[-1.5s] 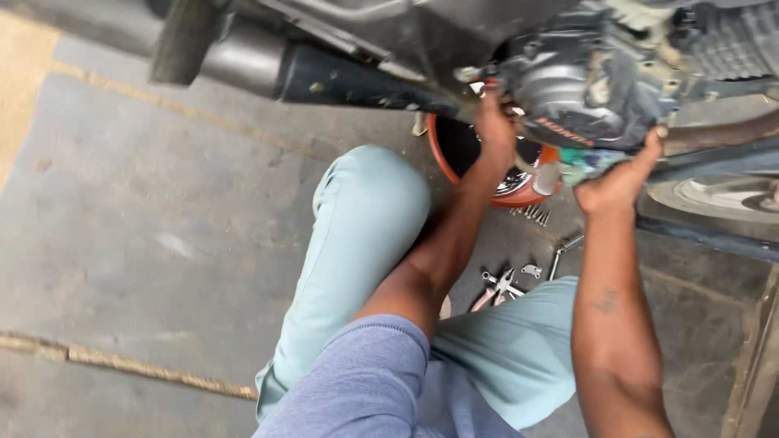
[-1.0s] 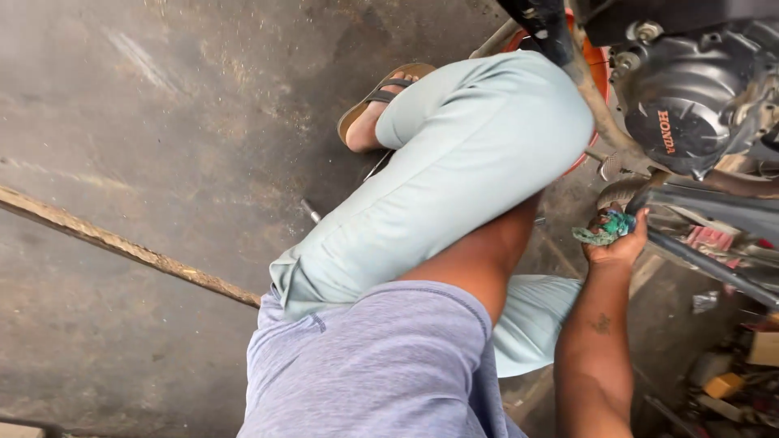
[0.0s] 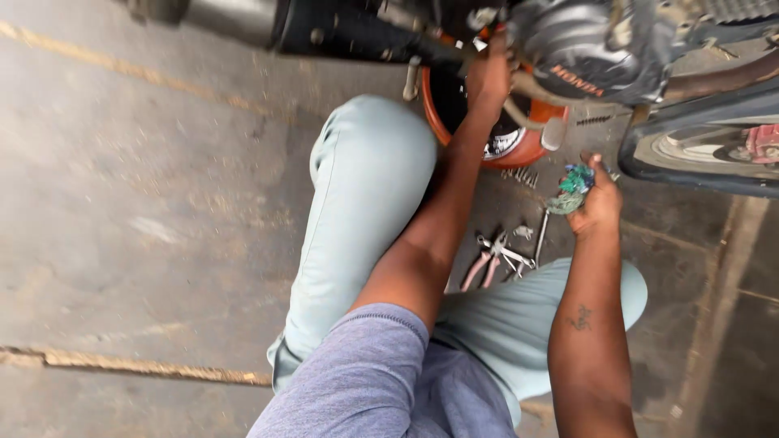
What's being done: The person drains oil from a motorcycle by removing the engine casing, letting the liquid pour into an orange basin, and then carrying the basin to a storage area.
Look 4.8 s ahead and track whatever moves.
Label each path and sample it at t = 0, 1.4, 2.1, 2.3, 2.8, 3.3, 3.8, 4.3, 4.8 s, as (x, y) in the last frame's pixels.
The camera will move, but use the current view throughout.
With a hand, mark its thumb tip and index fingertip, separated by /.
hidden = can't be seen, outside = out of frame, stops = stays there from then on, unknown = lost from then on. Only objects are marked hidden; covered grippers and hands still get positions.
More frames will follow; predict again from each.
grey Honda engine cover: (590, 51) (597, 29) (584, 33) (583, 43) (613, 35) (598, 49) (597, 46) (569, 51) (590, 58)
green rag: (572, 187) (608, 5) (605, 9) (604, 30) (666, 92) (605, 128) (605, 126) (589, 129) (578, 132)
left hand: (502, 30)/(505, 49) (494, 20)/(503, 50) (490, 35)/(496, 51) (489, 46)/(498, 62) (502, 48)/(478, 40) (490, 59)/(475, 38) (480, 53)/(473, 36) (476, 64)/(471, 47) (479, 75)/(475, 52)
right hand: (598, 158)/(584, 156) (596, 16)/outside (605, 9)/(625, 14) (607, 16)/(626, 24) (660, 64)/(677, 62) (666, 96)/(637, 89) (679, 87)/(638, 76) (635, 81)/(608, 64) (646, 95)/(608, 86)

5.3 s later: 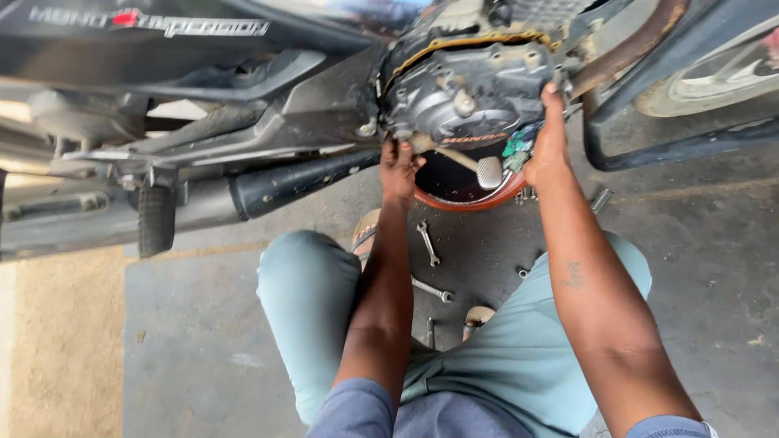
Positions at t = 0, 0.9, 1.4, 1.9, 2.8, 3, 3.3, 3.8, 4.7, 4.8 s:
grey Honda engine cover: (471, 95) (474, 92) (477, 96) (478, 99) (479, 94) (478, 101) (481, 100) (488, 117) (520, 172) (523, 173)
green rag: (521, 146) (520, 145) (524, 145) (526, 147) (524, 144) (521, 150) (524, 151) (535, 164) (594, 211) (597, 211)
left hand: (407, 140)/(405, 128) (400, 139)/(400, 127) (406, 142)/(402, 123) (404, 146)/(399, 128) (405, 144)/(400, 133) (406, 147)/(399, 133) (411, 148)/(398, 127) (425, 183)/(407, 160) (441, 193)/(412, 152) (440, 194)/(411, 150)
right hand: (553, 85)/(533, 91) (551, 85)/(525, 84) (555, 86)/(532, 87) (555, 87)/(530, 86) (556, 88)/(526, 85) (555, 91)/(532, 90) (561, 90)/(538, 90) (572, 95)/(548, 91) (655, 149)/(593, 132) (655, 151)/(601, 134)

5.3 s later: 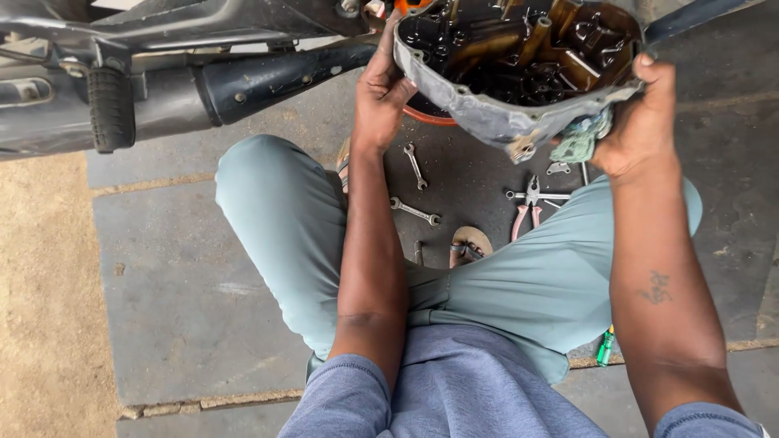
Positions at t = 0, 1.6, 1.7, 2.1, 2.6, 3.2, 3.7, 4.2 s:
grey Honda engine cover: (517, 67) hidden (761, 222) (675, 179) (630, 172) stops
green rag: (581, 137) hidden (731, 275) (642, 223) (628, 218) (593, 200) (393, 91) (380, 102)
orange basin: (428, 107) (428, 107) (428, 107) (428, 107) (428, 107) (428, 107) (458, 56) (455, 74)
left hand: (422, 76)/(393, 19) (357, 61)/(333, 35) (351, 66)/(328, 41) (348, 73)/(331, 37) (359, 103)/(349, 69) (525, 176)/(531, 139) (399, 98)/(409, 91) (374, 106)/(386, 100)

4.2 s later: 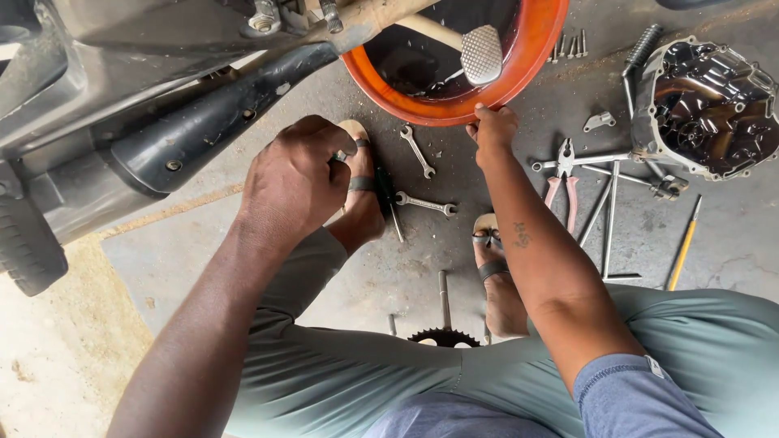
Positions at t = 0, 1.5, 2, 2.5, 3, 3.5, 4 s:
green rag: (340, 156) (344, 152) (322, 152) hidden hidden hidden hidden
orange basin: (448, 30) (451, 68) (456, 56) (456, 56) (456, 56) (456, 63) (467, 64)
left hand: (333, 164)/(348, 149) (336, 161)/(351, 144) (314, 158)/(332, 141) (329, 183)/(346, 152) (327, 197)/(345, 157) (344, 193)/(353, 176) (345, 191)/(352, 175)
right hand: (479, 103)/(481, 104) (507, 98)/(515, 105) (507, 61)/(525, 24) (426, 96)/(428, 81) unknown

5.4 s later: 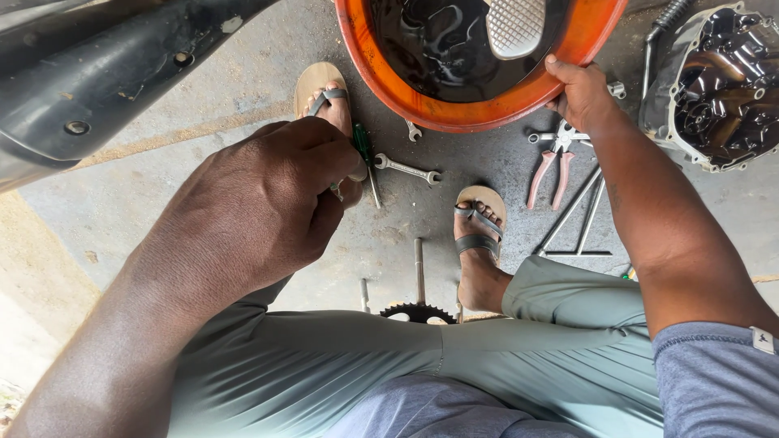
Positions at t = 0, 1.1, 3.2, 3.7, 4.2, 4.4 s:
green rag: (337, 186) (359, 170) (342, 181) (329, 197) (335, 157) (330, 148)
orange basin: (475, 34) (451, 46) hidden hidden (474, 71) (460, 67)
left hand: (341, 197)/(343, 184) (354, 172)/(377, 155) (333, 185)/(354, 167) (338, 198)/(330, 184) (362, 148)/(350, 140) (357, 142)/(347, 118)

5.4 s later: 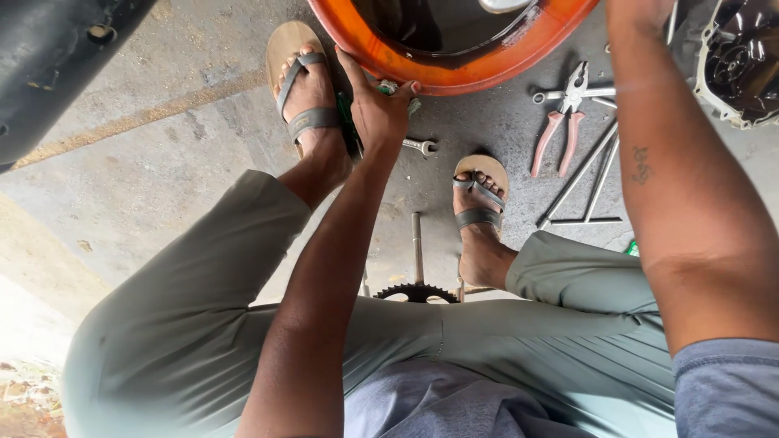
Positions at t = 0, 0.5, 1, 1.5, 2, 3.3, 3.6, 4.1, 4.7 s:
green rag: (397, 94) (396, 90) (397, 90) (386, 116) (603, 214) (565, 90) (540, 111) (527, 92) (527, 218)
orange basin: (450, 24) (441, 21) (448, 10) outside outside outside outside outside (450, 102)
left hand: (413, 85)/(334, 49) (415, 82)/(335, 49) (416, 85)/(332, 52) (385, 76)/(341, 73) (620, 289)/(582, 179) (399, 232)/(413, 185) (390, 225)/(398, 172) (422, 205)/(439, 159) (444, 357)/(455, 333)

